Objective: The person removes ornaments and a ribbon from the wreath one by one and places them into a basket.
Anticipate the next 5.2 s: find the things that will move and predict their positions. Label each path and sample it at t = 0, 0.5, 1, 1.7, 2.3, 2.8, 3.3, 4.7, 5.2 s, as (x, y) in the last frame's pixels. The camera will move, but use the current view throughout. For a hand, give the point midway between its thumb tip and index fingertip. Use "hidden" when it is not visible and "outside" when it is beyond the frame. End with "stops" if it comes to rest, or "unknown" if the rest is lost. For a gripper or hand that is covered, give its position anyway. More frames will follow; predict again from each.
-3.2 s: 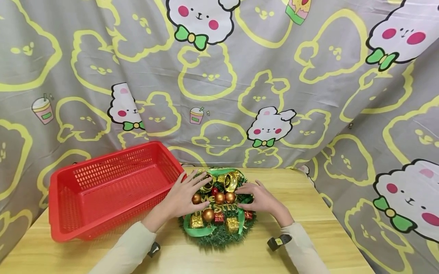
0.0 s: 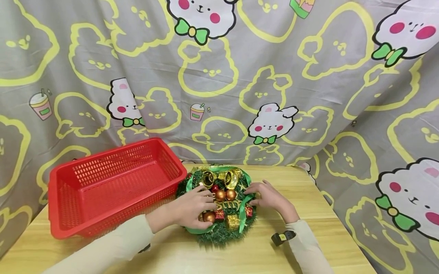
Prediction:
orange ball ornament: (209, 217) (207, 214) (208, 214) (208, 214) (209, 208) (206, 201) (199, 188) (162, 146) (153, 144)
left hand: (215, 218) (211, 217) (211, 216) (211, 217) (211, 211) (208, 202) (200, 190) (161, 147) (152, 144)

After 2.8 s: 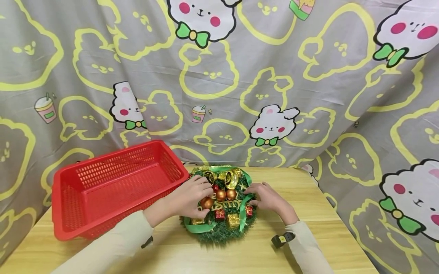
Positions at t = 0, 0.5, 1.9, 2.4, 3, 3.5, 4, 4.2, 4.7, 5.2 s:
orange ball ornament: (206, 203) (200, 190) (163, 149) (154, 146) (152, 157) (147, 161) (144, 164) (143, 164) (142, 167) hidden
left hand: (210, 204) (202, 192) (162, 150) (153, 147) (152, 158) (147, 161) (144, 164) (143, 165) (143, 168) (141, 169)

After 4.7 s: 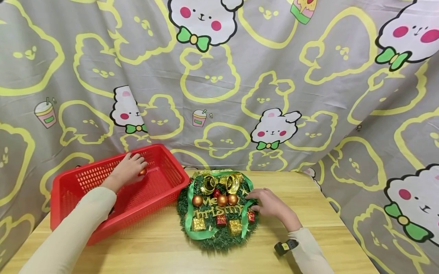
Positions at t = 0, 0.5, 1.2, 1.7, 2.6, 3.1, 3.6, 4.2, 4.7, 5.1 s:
left hand: (143, 172) (142, 174) (143, 166) (156, 152) (206, 172) (208, 190) (204, 199) (201, 203) stops

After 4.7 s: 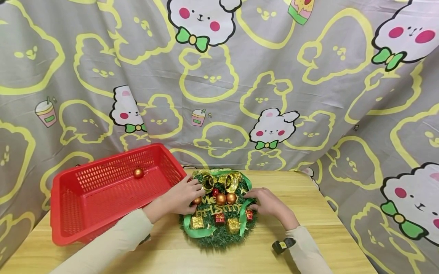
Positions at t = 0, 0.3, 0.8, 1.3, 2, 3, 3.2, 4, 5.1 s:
orange ball ornament: (197, 200) (197, 200) (198, 197) (197, 194) (192, 179) (158, 157) (150, 157) (130, 165) (127, 174)
left hand: (200, 202) (200, 203) (200, 200) (199, 197) (196, 181) (158, 158) (151, 159) (132, 167) (129, 175)

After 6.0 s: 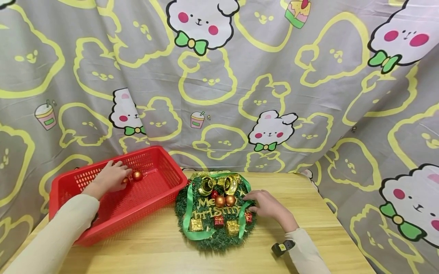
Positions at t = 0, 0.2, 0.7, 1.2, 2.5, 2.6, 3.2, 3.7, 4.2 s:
left hand: (126, 181) (125, 181) (130, 175) (142, 158) (220, 188) (222, 190) (224, 196) (224, 201) (223, 204)

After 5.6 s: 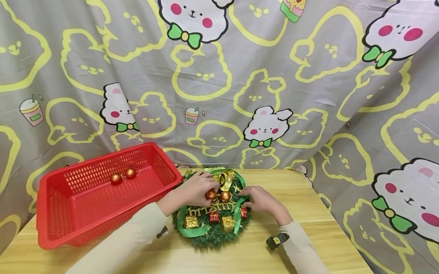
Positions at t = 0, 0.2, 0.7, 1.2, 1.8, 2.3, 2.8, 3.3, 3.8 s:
orange ball ornament: (211, 195) (208, 195) (203, 192) (198, 188) (191, 174) (178, 160) (163, 152) (147, 147) (140, 150)
left hand: (212, 198) (210, 197) (205, 195) (199, 191) (192, 177) (179, 163) (165, 154) (148, 148) (141, 152)

